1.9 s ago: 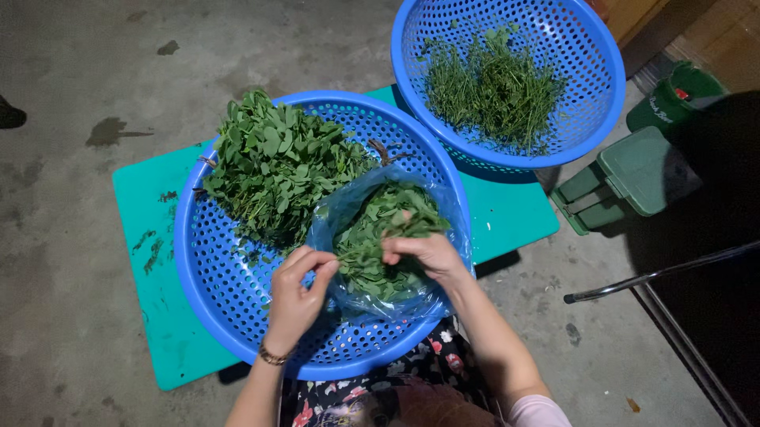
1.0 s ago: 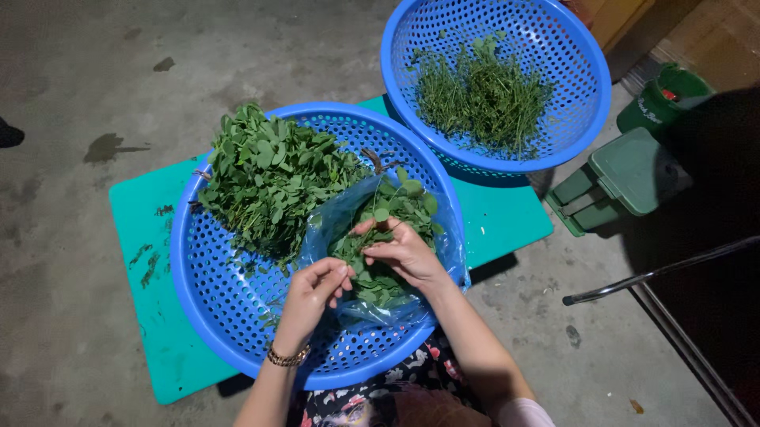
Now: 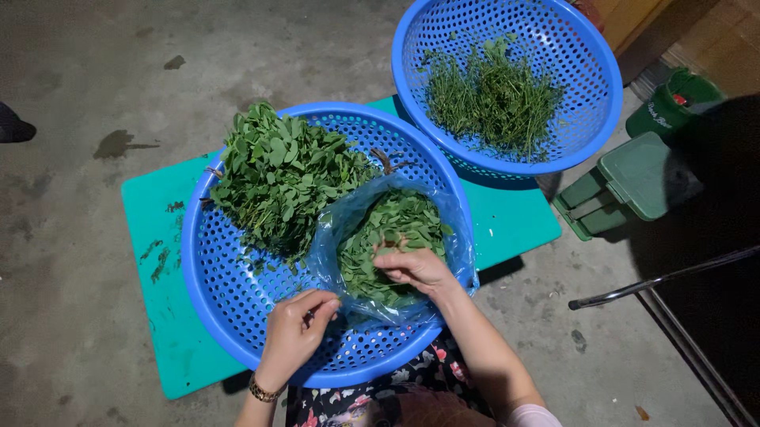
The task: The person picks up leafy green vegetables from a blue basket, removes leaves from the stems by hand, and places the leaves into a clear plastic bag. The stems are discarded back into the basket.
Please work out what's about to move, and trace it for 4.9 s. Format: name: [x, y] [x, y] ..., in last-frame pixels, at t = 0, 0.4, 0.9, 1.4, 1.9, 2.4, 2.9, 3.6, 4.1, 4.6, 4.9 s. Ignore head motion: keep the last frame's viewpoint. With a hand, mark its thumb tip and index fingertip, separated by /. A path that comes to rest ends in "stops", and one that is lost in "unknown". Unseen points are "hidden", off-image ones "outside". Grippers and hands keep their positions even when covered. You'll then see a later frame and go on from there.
leafy green sprig: [366, 275] [352, 296] [281, 311] hidden hidden hidden hidden hidden hidden hidden hidden
leafy green sprig: hidden hidden hidden hidden hidden hidden [246, 139] [405, 217] [400, 228] [372, 229] [370, 233]
left hand: [334, 301]/[335, 299] [324, 321]/[326, 321] [230, 338]/[231, 331] [236, 290]/[225, 282] [249, 213]/[245, 211] [248, 199]/[243, 193] [222, 202]/[224, 195] [349, 250]/[354, 239] [351, 253]/[350, 250] [310, 253]/[308, 251] [311, 253]/[307, 249]
right hand: [377, 263]/[375, 256] [393, 249]/[395, 245] [410, 242]/[406, 217] [404, 240]/[403, 224] [399, 249]/[396, 232] [398, 253]/[399, 244] [393, 251]/[392, 242] [361, 249]/[367, 215] [368, 248]/[367, 244] [400, 239]/[398, 231] [415, 222]/[413, 215]

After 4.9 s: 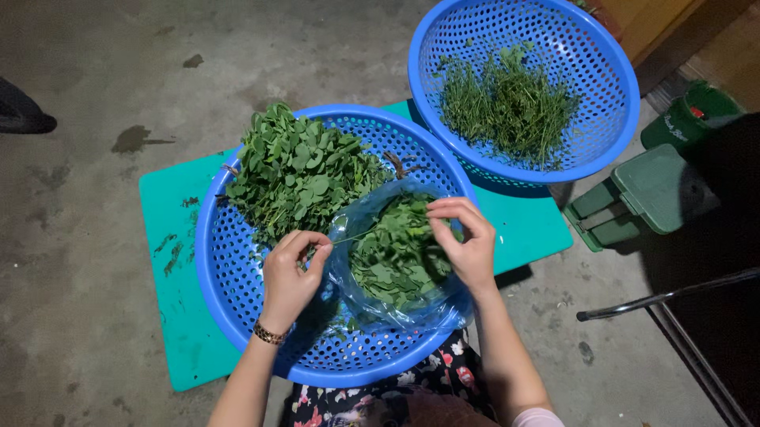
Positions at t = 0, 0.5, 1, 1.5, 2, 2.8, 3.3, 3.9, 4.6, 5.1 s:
leafy green sprig: [386, 232] [372, 250] [296, 280] [311, 306] hidden hidden hidden hidden hidden hidden
leafy green sprig: hidden hidden hidden hidden hidden [175, 104] [277, 131] [347, 191] [391, 212] [410, 222]
left hand: [328, 249]/[324, 244] [333, 252]/[334, 247] [256, 273]/[253, 269] [289, 306]/[291, 289] [267, 205]/[260, 202] [219, 188]/[220, 184] [281, 205]/[281, 207] [333, 249]/[328, 250] [338, 242]/[332, 237] [350, 247]/[348, 242]
right hand: [431, 223]/[430, 216] [375, 259]/[377, 255] [431, 223]/[431, 225] [423, 235]/[425, 232] [413, 241]/[421, 236] [406, 244]/[406, 235] [399, 230]/[398, 222] [389, 258]/[388, 254] [423, 238]/[421, 228] [378, 254]/[378, 248]

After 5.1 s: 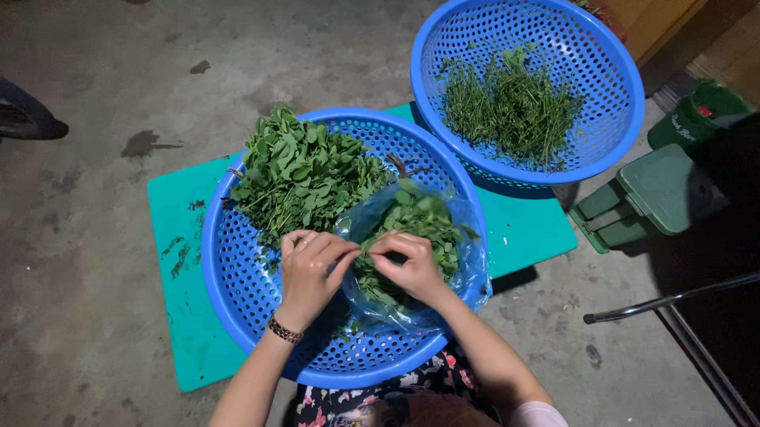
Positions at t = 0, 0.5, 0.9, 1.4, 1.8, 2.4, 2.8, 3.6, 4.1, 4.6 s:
leafy green sprig: [410, 225] [387, 264] [392, 278] [370, 251] [361, 251] [272, 290] [308, 317] hidden hidden hidden
leafy green sprig: hidden hidden hidden hidden hidden hidden hidden [275, 163] [394, 231] [378, 260]
left hand: [351, 252]/[348, 247] [304, 269]/[319, 261] [317, 271]/[328, 263] [301, 259]/[312, 253] [299, 256]/[311, 250] [227, 295]/[223, 289] [276, 331]/[278, 317] [257, 203]/[253, 201] [355, 256]/[352, 251] [344, 288]/[341, 284]
right hand: [379, 257]/[379, 252] [414, 240]/[408, 230] [385, 271]/[385, 266] [389, 250]/[382, 245] [374, 254]/[379, 266] [422, 215]/[423, 219] [416, 224]/[413, 211] [413, 238]/[413, 234] [367, 258]/[361, 234] [394, 254]/[391, 238]

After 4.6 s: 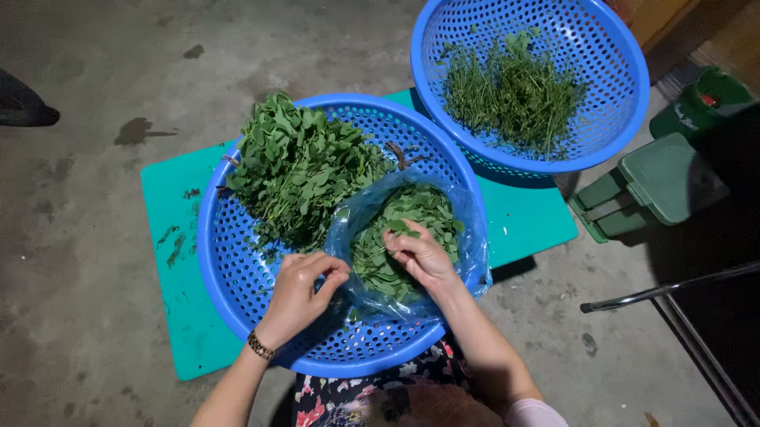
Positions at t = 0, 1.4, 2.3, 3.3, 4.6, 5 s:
small green sprig: hidden hidden [341, 236] [386, 236] [308, 294] hidden
left hand: [346, 277]/[343, 274] [282, 260]/[254, 227] [355, 245]/[352, 239] [390, 237]/[386, 230] [296, 294]/[294, 289] [330, 278]/[325, 273]
right hand: [395, 243]/[393, 228] [427, 230]/[422, 229] [393, 251]/[391, 243] [399, 244]/[404, 243] [422, 226]/[418, 216] [421, 238]/[424, 236]

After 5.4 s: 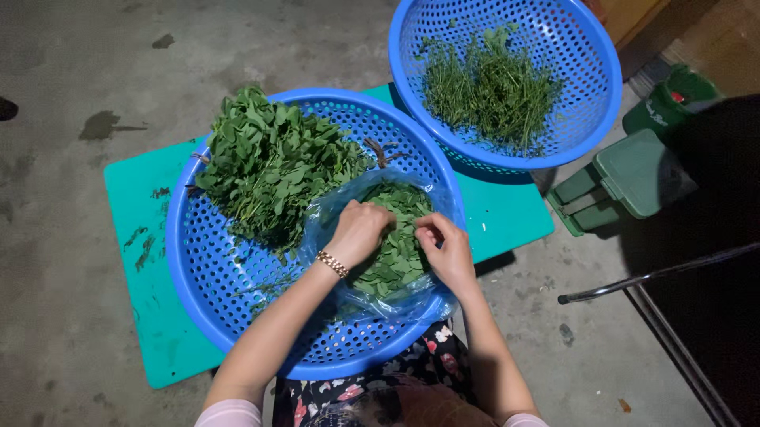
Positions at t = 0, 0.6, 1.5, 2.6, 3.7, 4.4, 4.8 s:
leafy green sprig: hidden hidden hidden hidden [360, 227] [353, 247] [347, 260]
left hand: [382, 226]/[391, 226] [371, 228]/[368, 216] [261, 297]/[265, 283] [237, 212]/[232, 207] [330, 256]/[328, 244] [335, 248]/[330, 242] [320, 259]/[317, 254]
right hand: [418, 231]/[419, 226] [378, 243]/[379, 230] [397, 236]/[392, 223] [394, 238]/[389, 230] [341, 261]/[343, 234] [343, 254]/[339, 246] [367, 264]/[373, 262]

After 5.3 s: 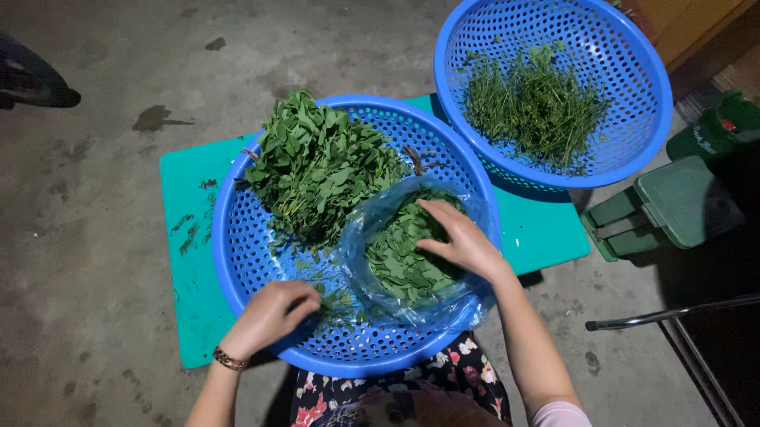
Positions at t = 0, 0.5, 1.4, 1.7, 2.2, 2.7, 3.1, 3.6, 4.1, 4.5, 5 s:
small green sprig: hidden hidden [296, 280] [321, 280] [323, 269] hidden hidden hidden hidden hidden hidden
leafy green sprig: hidden hidden hidden hidden hidden hidden hidden [326, 135] [406, 192] [394, 179] [368, 187]
left hand: [315, 305]/[313, 302] [312, 309]/[311, 297] [283, 267]/[279, 266] [304, 267]/[298, 262] [303, 253]/[300, 255] [284, 262]/[275, 263] [288, 199]/[283, 197] [289, 209]/[287, 200] [347, 243]/[346, 236] [352, 246]/[353, 236] [352, 236]/[351, 229]
right hand: [420, 238]/[425, 201] [434, 231]/[434, 217] [406, 245]/[406, 241] [337, 273]/[338, 256] [357, 282]/[362, 281] [417, 245]/[421, 240] [422, 250]/[424, 242] [411, 245]/[412, 236] [378, 237]/[390, 230] [372, 243]/[375, 231] [367, 250]/[369, 237]

